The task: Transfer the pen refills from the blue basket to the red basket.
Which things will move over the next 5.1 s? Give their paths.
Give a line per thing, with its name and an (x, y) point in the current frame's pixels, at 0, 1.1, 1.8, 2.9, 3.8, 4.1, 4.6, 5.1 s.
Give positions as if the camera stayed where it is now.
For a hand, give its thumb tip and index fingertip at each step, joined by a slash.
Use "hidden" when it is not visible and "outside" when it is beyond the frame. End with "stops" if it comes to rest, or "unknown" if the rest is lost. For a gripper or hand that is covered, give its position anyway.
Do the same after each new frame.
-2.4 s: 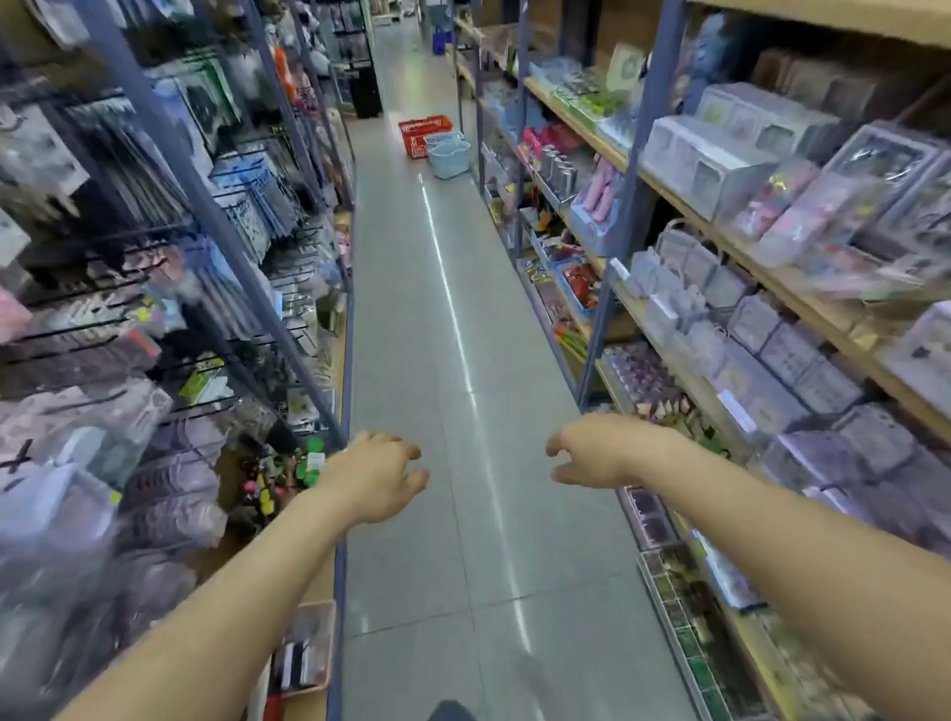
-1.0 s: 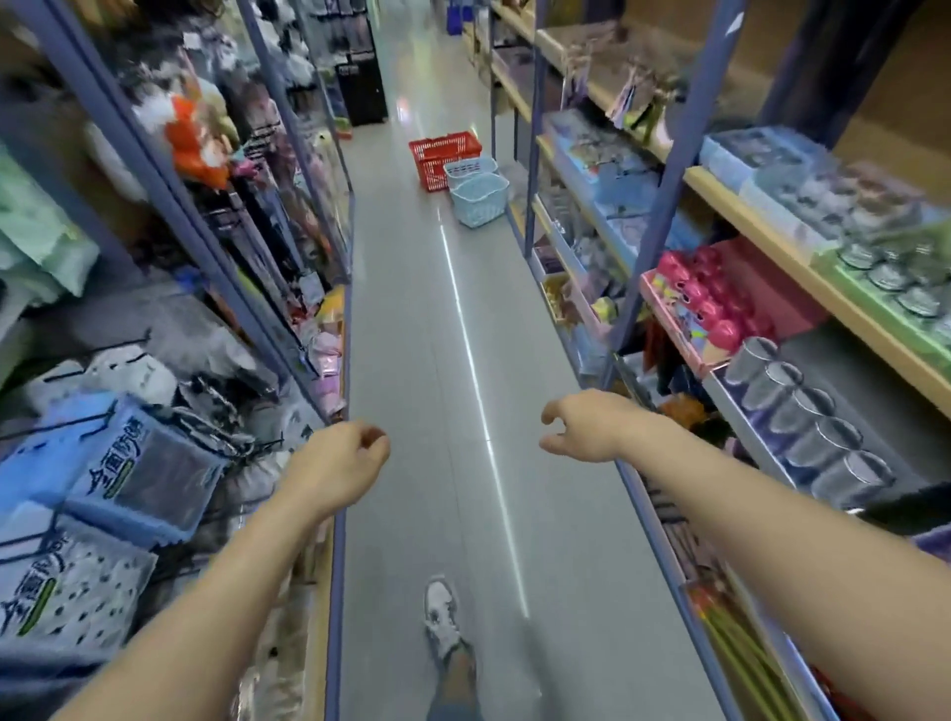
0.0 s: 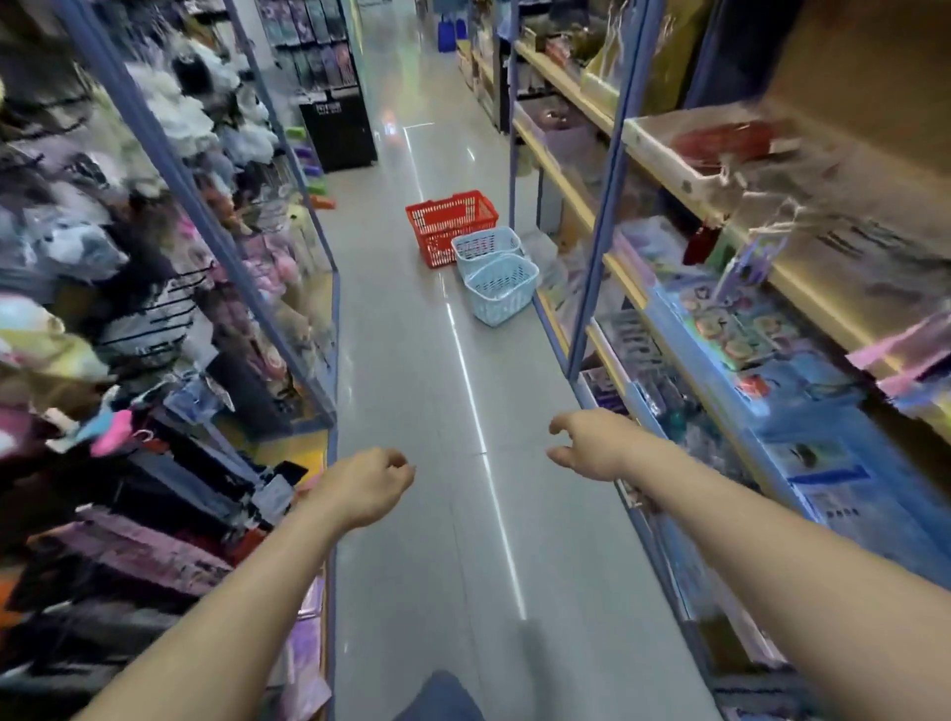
left hand: (407, 464)/(405, 476) (410, 175)/(415, 180) (448, 185)/(456, 189) (483, 266)/(496, 265) (474, 272)/(490, 271) (486, 266)/(490, 269) (498, 270)/(499, 272) (498, 277)/(495, 276)
right hand: (548, 447)/(550, 423) (512, 184)/(520, 185) (490, 196)/(507, 196) (515, 294)/(522, 291) (508, 297)/(524, 289) (512, 284)/(523, 278) (509, 292)/(521, 299) (507, 301)/(505, 303)

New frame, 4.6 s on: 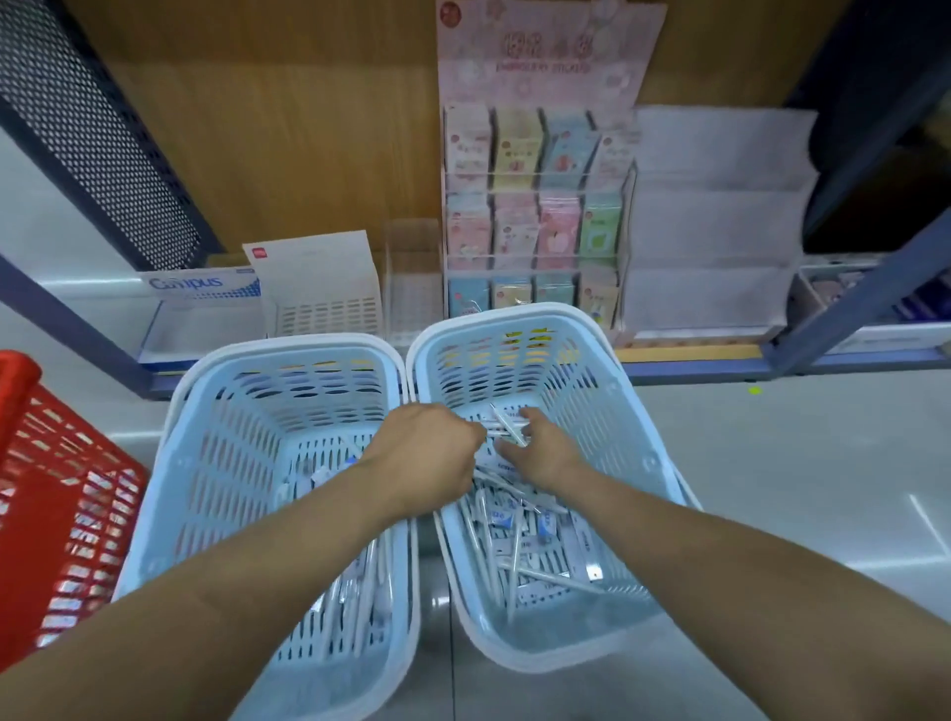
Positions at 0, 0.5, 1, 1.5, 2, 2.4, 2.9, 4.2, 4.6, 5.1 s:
light blue plastic basket: (547, 488) (556, 487) (554, 490) (554, 490) (554, 490) (554, 490) (594, 494) (589, 463) stops
small bunch of white pens: (508, 428) (518, 432) (542, 435) (579, 390) (537, 382) (536, 407) (636, 397) (602, 353) (564, 352) (337, 343)
white pen: hidden hidden hidden (500, 450) (467, 399) (426, 373) (516, 396) (508, 362) (504, 279) (288, 223)
bunch of pen refill packs: hidden hidden (552, 514) (587, 439) (538, 375) (552, 406) (617, 387) (614, 361) (585, 374) (543, 367)
left hand: (460, 443)/(461, 444) (466, 458)/(477, 466) (538, 515)/(493, 452) (507, 463)/(517, 455) (484, 372)/(478, 348) (435, 341)/(437, 323) (516, 431)/(502, 395) (558, 354)/(578, 330) (563, 295)/(553, 312) (360, 262)/(334, 291)
right hand: (494, 441)/(522, 410) (509, 460)/(518, 469) (516, 451)/(529, 452) (541, 383)/(552, 388) (496, 397)/(501, 375) (514, 411)/(515, 399) (641, 421)/(654, 412) (550, 357)/(536, 334) (540, 419)/(528, 380) (520, 395)/(504, 387)

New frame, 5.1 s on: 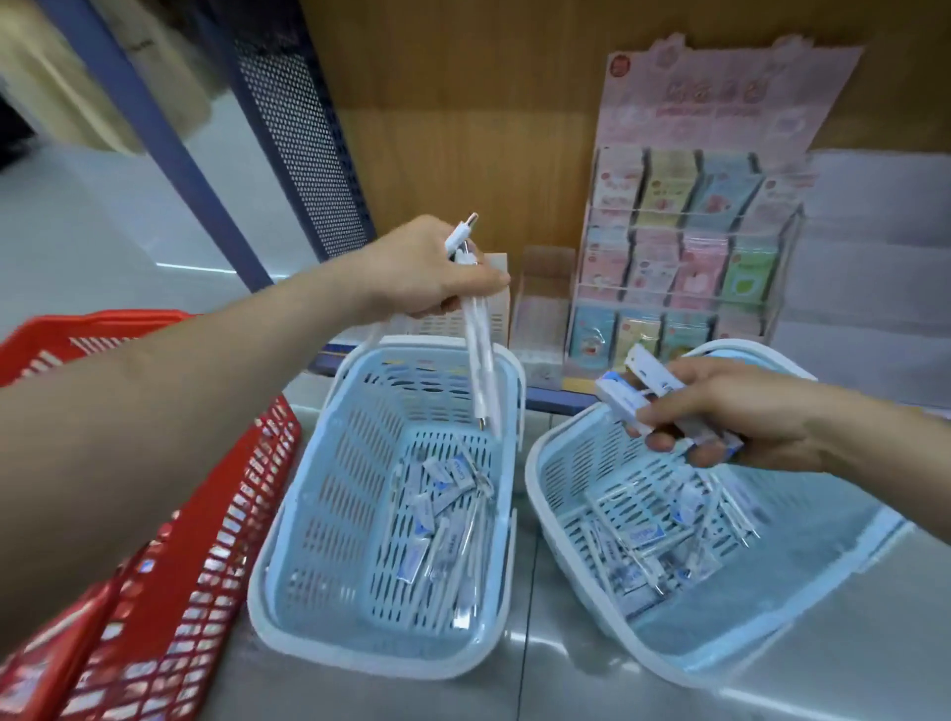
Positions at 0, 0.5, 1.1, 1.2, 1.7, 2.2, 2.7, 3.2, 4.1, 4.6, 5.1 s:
light blue plastic basket: (706, 517) (706, 517) (706, 517) (706, 517) (706, 517) (702, 512) (694, 489) (696, 483) (662, 472) stops
small bunch of white pens: (478, 342) (440, 474) (397, 505) (397, 505) (397, 505) hidden hidden hidden hidden hidden hidden
white pen: (455, 241) (439, 331) (425, 419) (433, 392) (434, 393) (547, 451) (551, 388) (521, 354) (427, 317) (257, 424) (123, 404)
bunch of pen refill packs: (661, 398) (515, 397) (510, 422) (508, 429) (599, 417) (641, 462) (646, 457) (656, 495) hidden hidden hidden
single pen refill pack: hidden hidden (498, 376) (489, 388) (489, 397) hidden hidden hidden (450, 299) (108, 425) (173, 464)
left hand: (505, 278)/(479, 300) (445, 451)/(431, 448) (490, 346)/(492, 376) (498, 367)/(489, 386) (487, 355)/(485, 371) (557, 481)/(545, 440) (544, 411)/(551, 387) (556, 363)/(584, 350) (459, 247)/(459, 264) (109, 392)/(109, 417) (157, 470)/(182, 447)
right hand: (633, 421)/(618, 411) (498, 361)/(475, 373) (477, 397)/(470, 398) (465, 402)/(465, 401) (574, 358)/(564, 396) (630, 417)/(607, 432) (629, 453)/(616, 438) (624, 471)/(646, 488) (431, 353)/(420, 345) (255, 455)/(249, 448) (133, 434)/(138, 441)

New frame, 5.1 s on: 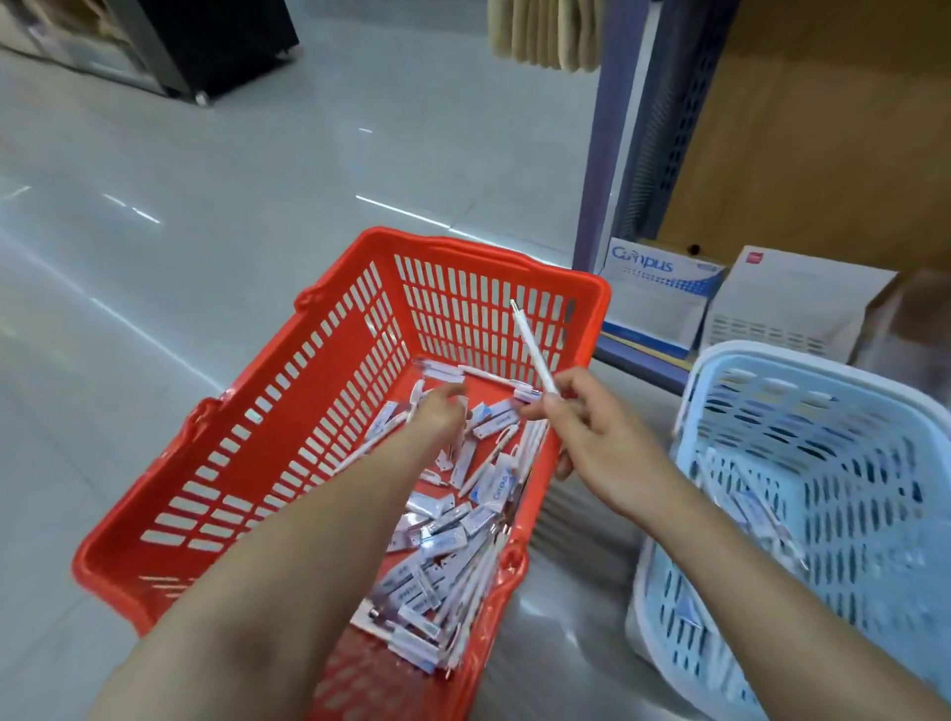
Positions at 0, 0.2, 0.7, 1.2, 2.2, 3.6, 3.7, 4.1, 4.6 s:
red shopping basket: (364, 468) (363, 476) (407, 480) (444, 472) (623, 441) stops
white pen: (536, 354) (516, 362) (609, 401) (842, 399) hidden hidden hidden hidden hidden
few pen refill packs: hidden hidden hidden hidden (771, 512) (915, 460) (920, 461) (878, 430) outside
left hand: (449, 408)/(463, 389) (460, 411)/(480, 402) (580, 562)/(621, 497) (686, 494)/(681, 412) (706, 563)/(695, 521) (740, 529)/(755, 500) (743, 523)/(744, 504) (774, 475)/(782, 482) (934, 373)/(911, 379)
right hand: (543, 391)/(540, 398) (523, 389)/(535, 394) (614, 413)/(611, 437) (831, 437)/(829, 411) (779, 477)/(757, 456) (913, 456)/(888, 430) (921, 454)/(887, 428) (849, 445)/(836, 387) (920, 411)/(891, 381)

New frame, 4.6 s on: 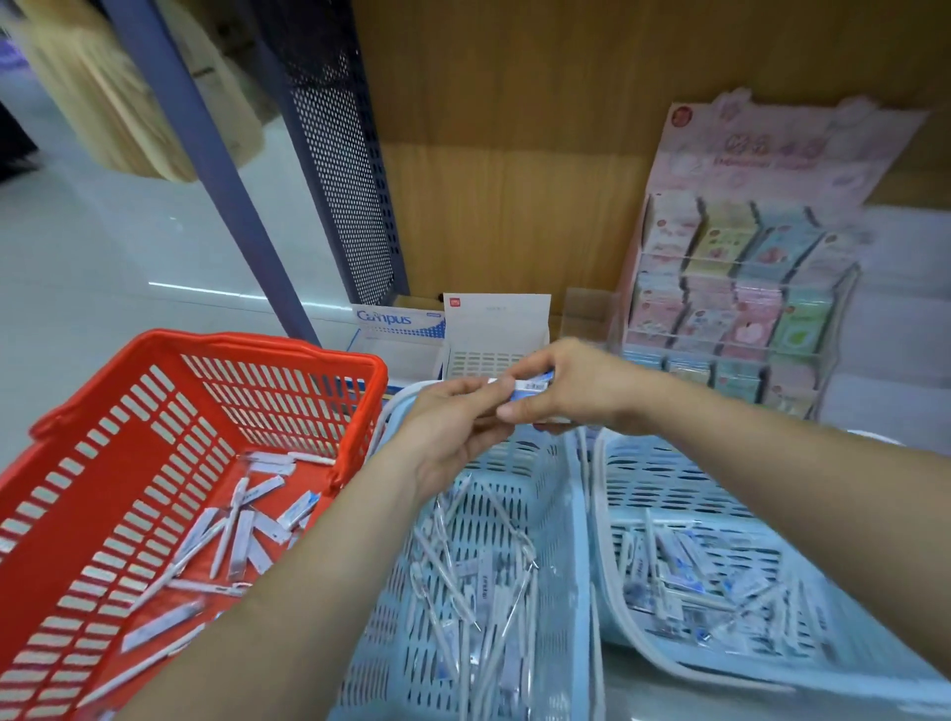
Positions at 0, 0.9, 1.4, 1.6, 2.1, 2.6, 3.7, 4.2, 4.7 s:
few pen refill packs: (526, 387) (794, 542) (750, 536) (750, 536) hidden hidden hidden hidden hidden
handful of white pens: hidden hidden hidden hidden (770, 619) (752, 587) (797, 603) (785, 595) (798, 542)
left hand: (511, 381)/(511, 387) (693, 528)/(711, 522) (667, 563)/(672, 530) (662, 566)/(685, 539) (722, 596)/(753, 605) (684, 583)/(709, 577) (661, 553)/(662, 523) (643, 533)/(658, 524) (732, 533)/(724, 532)
right hand: (495, 417)/(492, 394) (784, 531)/(766, 516) (781, 541)/(746, 507) (775, 555)/(750, 517) (796, 592)/(791, 608) (760, 595)/(774, 579) (777, 575)/(786, 563) (769, 568)/(755, 568) (784, 521)/(771, 519)

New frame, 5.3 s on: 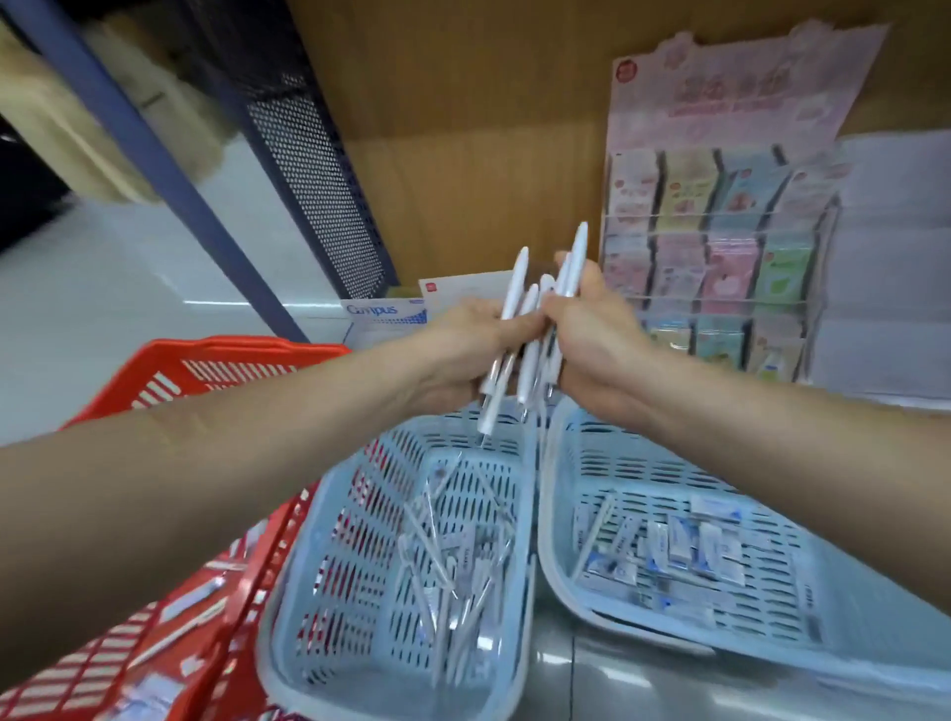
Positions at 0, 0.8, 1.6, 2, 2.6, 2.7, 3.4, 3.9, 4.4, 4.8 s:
handful of white pens: (535, 330) (424, 488) (481, 509) stops
handful of pen refill packs: hidden hidden (685, 544) (685, 544) (690, 548) (704, 534) (716, 528) (691, 532) (687, 535) (671, 543)
left hand: (543, 318)/(549, 339) (422, 510)/(414, 503) (548, 413)/(579, 419) (624, 507)/(633, 517) (610, 529)/(610, 523) (615, 526)/(623, 519) (708, 542)/(693, 536) (620, 564)/(625, 547) (607, 555)/(619, 553) (602, 574)/(609, 572)
right hand: (543, 297)/(537, 265) (447, 457)/(445, 440) (608, 447)/(607, 438) (730, 521)/(706, 497) (717, 544)/(672, 522) (723, 536)/(695, 518) (706, 487)/(688, 491) (684, 566)/(691, 558) (683, 567)/(684, 558) (681, 569)/(695, 567)

